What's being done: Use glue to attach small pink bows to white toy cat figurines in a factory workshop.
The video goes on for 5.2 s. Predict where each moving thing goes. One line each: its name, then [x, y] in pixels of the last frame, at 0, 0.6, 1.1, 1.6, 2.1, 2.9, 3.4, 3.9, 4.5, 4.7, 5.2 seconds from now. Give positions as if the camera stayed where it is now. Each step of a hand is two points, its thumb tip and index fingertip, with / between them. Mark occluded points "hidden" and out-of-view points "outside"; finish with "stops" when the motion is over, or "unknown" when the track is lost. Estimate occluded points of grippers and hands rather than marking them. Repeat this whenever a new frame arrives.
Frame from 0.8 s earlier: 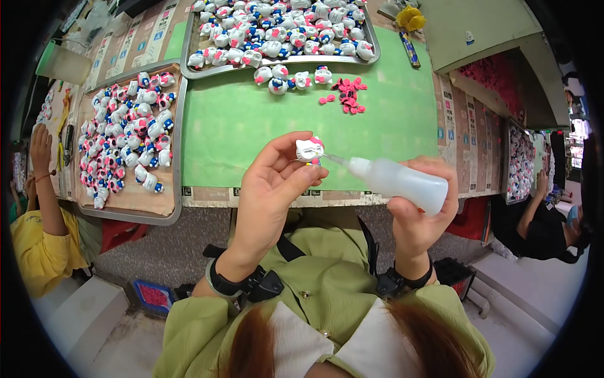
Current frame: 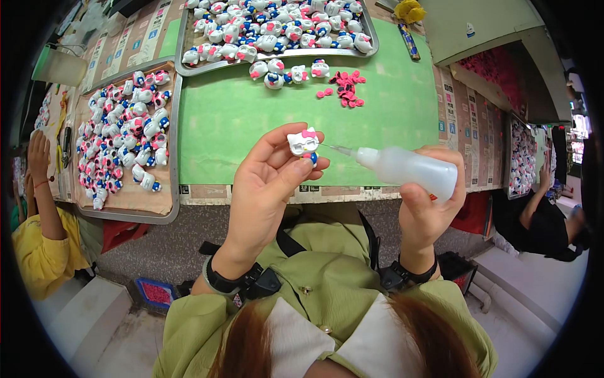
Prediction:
white toy cat figurine: [304, 146] [302, 145] [278, 132] [305, 142] [325, 148] [306, 143] [295, 144] [313, 149] [314, 150] [312, 149] [325, 168]
translucent plastic glue bottle: [411, 170] [406, 172] [414, 89] stops
small pink and black bow-shaped piece: hidden hidden hidden [352, 105] [327, 128] [341, 132] [344, 128] [346, 123] [317, 149] [314, 148] hidden
left hand: [306, 160]/[303, 125] [302, 161]/[299, 123] [280, 145]/[275, 115] [305, 154]/[305, 128] [321, 159]/[328, 133] [308, 153]/[309, 129] [295, 154]/[295, 130] [312, 160]/[316, 135] [316, 161]/[316, 137] [313, 161]/[313, 136] [320, 182]/[322, 153]
right hand: [392, 192]/[424, 157] [386, 192]/[419, 157] [416, 94]/[437, 90] [363, 111]/[363, 103] [342, 139]/[340, 125] [365, 132]/[363, 121] [342, 137]/[345, 131] [356, 133]/[354, 127] [338, 160]/[328, 147] [340, 164]/[326, 147] [338, 175]/[334, 157]

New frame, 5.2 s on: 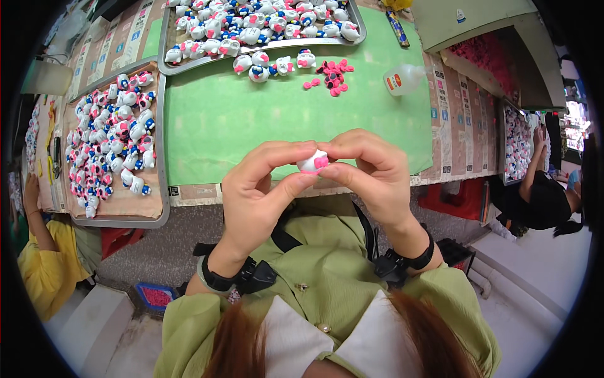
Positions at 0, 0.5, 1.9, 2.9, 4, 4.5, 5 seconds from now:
white toy cat figurine: [313, 163] [310, 159] [288, 138] [319, 142] hidden hidden hidden
small pink and black bow-shaped piece: hidden hidden [291, 138] [310, 137] hidden hidden hidden
left hand: [309, 177]/[310, 147] [308, 171]/[309, 148] [282, 135]/[280, 118] [299, 133]/[321, 131] unknown
right hand: [328, 169]/[323, 150] [323, 165]/[320, 155] [295, 160]/[298, 131] [318, 156]/[326, 129] unknown

